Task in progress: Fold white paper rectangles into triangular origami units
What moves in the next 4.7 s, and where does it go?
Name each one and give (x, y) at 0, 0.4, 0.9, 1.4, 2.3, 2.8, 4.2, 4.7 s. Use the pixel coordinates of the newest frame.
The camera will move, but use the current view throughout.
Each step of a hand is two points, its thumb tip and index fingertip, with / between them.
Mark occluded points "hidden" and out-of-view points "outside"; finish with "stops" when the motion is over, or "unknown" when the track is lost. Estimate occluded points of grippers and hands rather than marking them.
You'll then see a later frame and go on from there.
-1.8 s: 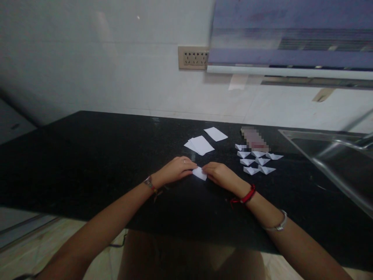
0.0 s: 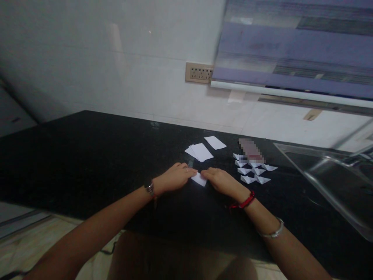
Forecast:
left hand: (189, 177)/(198, 175) (187, 176)/(198, 176) (188, 177)/(198, 175) (191, 177)/(193, 177) (191, 178)/(194, 179) (193, 181)/(197, 179) stops
right hand: (210, 179)/(201, 179) (214, 181)/(207, 182) (209, 178)/(205, 178) (203, 183)/(201, 184) (205, 174)/(200, 173) (212, 174)/(203, 170) (206, 176)/(202, 177) (204, 177)/(202, 178)

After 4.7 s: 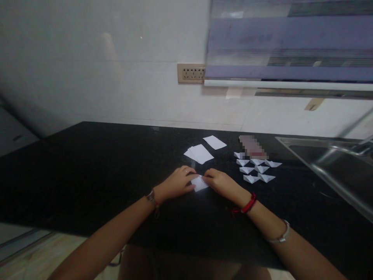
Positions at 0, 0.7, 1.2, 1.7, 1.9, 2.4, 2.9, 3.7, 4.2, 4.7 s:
left hand: (195, 187)/(200, 177) (194, 187)/(201, 176) (195, 185)/(201, 177) (195, 183)/(200, 176) (194, 183)/(201, 176) (193, 183)/(200, 176) (193, 181)/(198, 172) (193, 178)/(194, 175) (194, 181)/(199, 179) (194, 184)/(201, 185)

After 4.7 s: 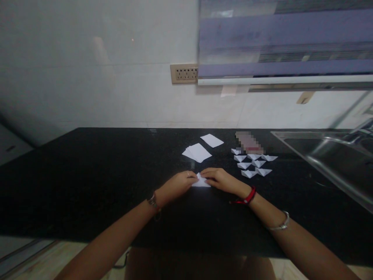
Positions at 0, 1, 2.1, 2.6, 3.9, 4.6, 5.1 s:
left hand: (194, 183)/(201, 183) (193, 183)/(200, 184) (191, 186)/(197, 185) (195, 186)/(195, 183) (195, 180)/(197, 180) (191, 184)/(198, 183) (186, 182)/(193, 183)
right hand: (206, 181)/(199, 179) (205, 180)/(200, 181) (205, 180)/(202, 180) (205, 187)/(201, 182) (207, 175)/(202, 178) (207, 181)/(201, 183) (211, 180)/(207, 184)

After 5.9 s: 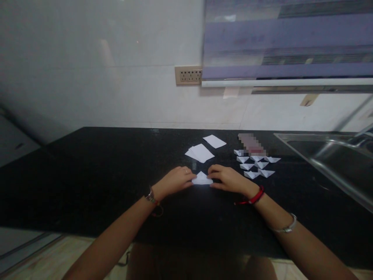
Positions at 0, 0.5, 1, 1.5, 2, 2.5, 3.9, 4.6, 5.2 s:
left hand: (193, 184)/(196, 180) (194, 183)/(194, 180) (195, 175)/(196, 177) (195, 179)/(196, 176) (192, 179)/(193, 181) (189, 181)/(189, 184) (188, 184)/(198, 184) (189, 184)/(198, 183) (180, 183)/(185, 184)
right hand: (212, 185)/(207, 180) (211, 181)/(211, 182) (207, 181)/(203, 174) (207, 176)/(206, 175) (209, 182)/(205, 183) (208, 186)/(208, 188) (210, 184)/(202, 184) (211, 185)/(203, 185) (213, 184)/(206, 185)

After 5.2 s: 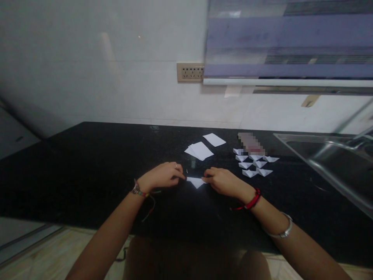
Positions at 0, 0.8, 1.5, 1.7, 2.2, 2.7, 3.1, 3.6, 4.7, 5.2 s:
folded white paper: (196, 182) (197, 183) (195, 184) (195, 177) (197, 179) (197, 177) (197, 177) (197, 172) (203, 174) (201, 170)
left hand: (178, 179)/(184, 181) (192, 180)/(190, 179) (194, 182)/(192, 179) (193, 174)/(191, 174) (195, 172)/(195, 174) (196, 173)/(191, 167) (197, 175)/(192, 168) (195, 173)/(193, 163) (198, 175)/(200, 173) (196, 169)/(196, 168)
right hand: (212, 181)/(205, 182) (203, 183)/(202, 181) (203, 184)/(201, 183) (201, 177)/(199, 179) (201, 177)/(197, 178) (201, 177)/(197, 178) (200, 177)/(198, 178) (201, 175)/(196, 171) (203, 175)/(203, 175) (204, 170)/(201, 171)

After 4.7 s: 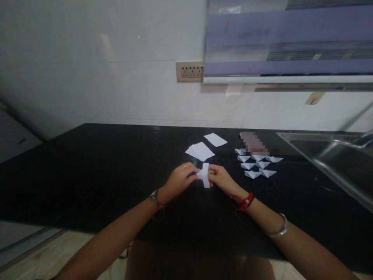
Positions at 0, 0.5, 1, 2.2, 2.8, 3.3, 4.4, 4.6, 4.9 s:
folded white paper: (204, 175) (202, 172) (202, 172) (200, 176) (201, 179) (201, 186) stops
left hand: (199, 177)/(201, 174) (197, 171)/(197, 170) (200, 176)/(195, 166) (197, 175)/(197, 166) (199, 176)/(197, 176) (199, 179)/(196, 183) (197, 176)/(199, 177) (198, 177)/(198, 180) (198, 177)/(197, 181)
right hand: (205, 176)/(204, 176) (205, 171)/(203, 172) (206, 170)/(201, 169) (206, 174)/(197, 171) (205, 176)/(199, 176) (205, 180)/(198, 181) (203, 175)/(202, 173) (203, 176)/(203, 179) (202, 176)/(203, 179)

